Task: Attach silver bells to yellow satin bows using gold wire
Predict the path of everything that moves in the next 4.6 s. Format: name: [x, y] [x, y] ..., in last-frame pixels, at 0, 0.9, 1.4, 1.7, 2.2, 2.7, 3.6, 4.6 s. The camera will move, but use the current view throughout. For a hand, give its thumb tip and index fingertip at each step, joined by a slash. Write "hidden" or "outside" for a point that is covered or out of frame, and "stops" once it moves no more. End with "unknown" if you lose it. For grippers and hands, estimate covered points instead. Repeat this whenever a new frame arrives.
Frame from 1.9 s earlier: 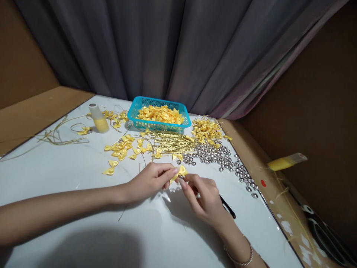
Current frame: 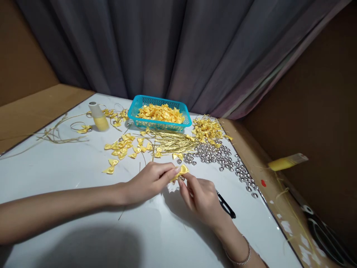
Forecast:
left hand: [178, 170]/[167, 184] [179, 170]/[168, 185] [179, 169]/[172, 184] [182, 173]/[173, 189] stops
right hand: [181, 183]/[176, 182] [182, 181]/[181, 179] [200, 165]/[190, 175] [184, 179]/[178, 172] [178, 189]/[182, 181] [182, 183]/[182, 184] [185, 178]/[183, 185] [178, 185]/[176, 196]

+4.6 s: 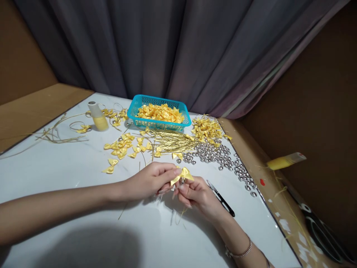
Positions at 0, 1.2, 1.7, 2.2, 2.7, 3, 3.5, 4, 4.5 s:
yellow satin bow with silver bell: [182, 176] [181, 176] [182, 176] [183, 176] [183, 177] [181, 179] [182, 184] [181, 180] [178, 178]
left hand: [182, 170]/[171, 186] [186, 180]/[175, 188] [187, 183]/[178, 187] [182, 168]/[172, 184] [181, 170]/[171, 186] [179, 172]/[171, 189] [182, 178]/[170, 191] [179, 175]/[166, 189] [177, 172]/[168, 185]
right hand: [177, 184]/[176, 195] [185, 178]/[187, 189] [185, 178]/[190, 191] [181, 184]/[188, 196] [175, 184]/[175, 174] [181, 179]/[182, 193] [187, 182]/[185, 194] [174, 201]/[183, 194] [173, 180]/[182, 190]

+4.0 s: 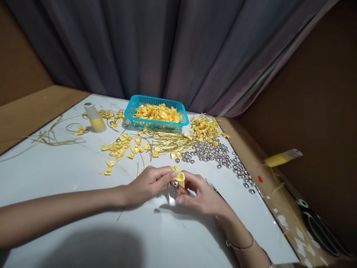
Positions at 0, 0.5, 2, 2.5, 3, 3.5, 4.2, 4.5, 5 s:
yellow satin bow with silver bell: [178, 179] [176, 177] [173, 162] [169, 156] [169, 169] [165, 167] stops
gold wire piece: hidden hidden hidden hidden [173, 144] [164, 151] [159, 148] [158, 150] [160, 148]
left hand: [177, 174]/[164, 189] [175, 171]/[167, 185] [174, 160]/[175, 169] [169, 155]/[168, 165] [172, 168]/[177, 167] [167, 153]/[169, 155] [162, 144]/[160, 147] [162, 147]/[162, 145] [156, 146]/[157, 143]
right hand: [172, 200]/[181, 193] [171, 179]/[180, 189] [177, 175]/[172, 177] unknown

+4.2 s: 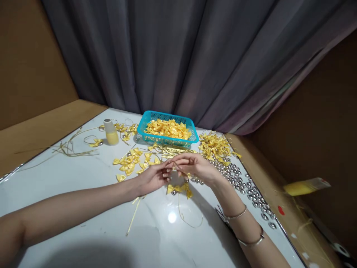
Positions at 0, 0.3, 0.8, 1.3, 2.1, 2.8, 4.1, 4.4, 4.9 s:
gold wire piece: [169, 167] [168, 169] [170, 167] [170, 165] [172, 170] [171, 170] [180, 198] [181, 198] [182, 201]
left hand: [172, 163]/[170, 165] [171, 165]/[172, 164] [165, 163]/[167, 161] [167, 161]/[168, 161] [173, 172]/[170, 176] [175, 171]/[172, 174] [181, 197]/[180, 197] [182, 198]/[178, 201] [182, 203]/[179, 207]
right hand: [175, 167]/[171, 161] [170, 165]/[170, 174] [181, 169]/[181, 169] [187, 152]/[187, 155] [173, 171]/[175, 175] [174, 173]/[178, 176] [184, 196]/[183, 196] [185, 199]/[183, 198] [187, 203]/[182, 203]

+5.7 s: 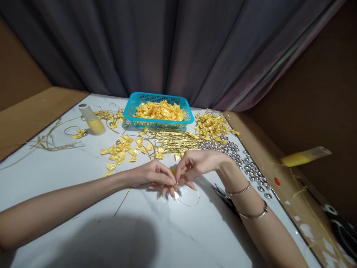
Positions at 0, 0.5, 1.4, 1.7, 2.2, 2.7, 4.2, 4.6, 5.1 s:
gold wire piece: [176, 185] [176, 189] [176, 171] [175, 170] [177, 173] [177, 175] [176, 180] stops
left hand: [176, 183]/[176, 189] [177, 194]/[175, 197] [178, 167]/[174, 176] [176, 166]/[173, 176] [178, 172]/[175, 179] [177, 175]/[176, 182] [177, 183]/[173, 185] stops
right hand: [182, 184]/[177, 189] [181, 190]/[176, 194] [180, 176]/[178, 177] [178, 171]/[177, 173] [180, 172]/[178, 175] [182, 177]/[178, 180] [184, 178]/[178, 182] [183, 178]/[178, 181] [181, 180]/[178, 182]

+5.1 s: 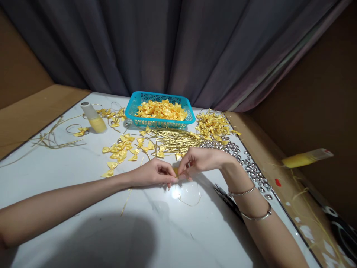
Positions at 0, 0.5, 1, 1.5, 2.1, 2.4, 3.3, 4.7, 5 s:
yellow satin bow with silver bell: [176, 172] [176, 172] [176, 172] [176, 172] [176, 172] [176, 172] [176, 172] [185, 173] [186, 172]
gold wire piece: [178, 179] [178, 178] [179, 177] [179, 178] [178, 164] [181, 161] [182, 179] [188, 178] [188, 176]
left hand: [179, 182]/[175, 183] [179, 181]/[175, 183] [178, 180]/[178, 182] [177, 181]/[177, 185] [178, 166]/[179, 171] [179, 163]/[180, 169] [168, 174]/[169, 170] [185, 178]/[182, 178] [184, 174]/[183, 178]
right hand: [183, 179]/[178, 181] [184, 178]/[178, 182] [183, 179]/[180, 182] [185, 179]/[179, 185] [183, 163]/[177, 170] [188, 162]/[179, 172] [184, 179]/[181, 186] [191, 178]/[187, 184] [191, 177]/[187, 183]

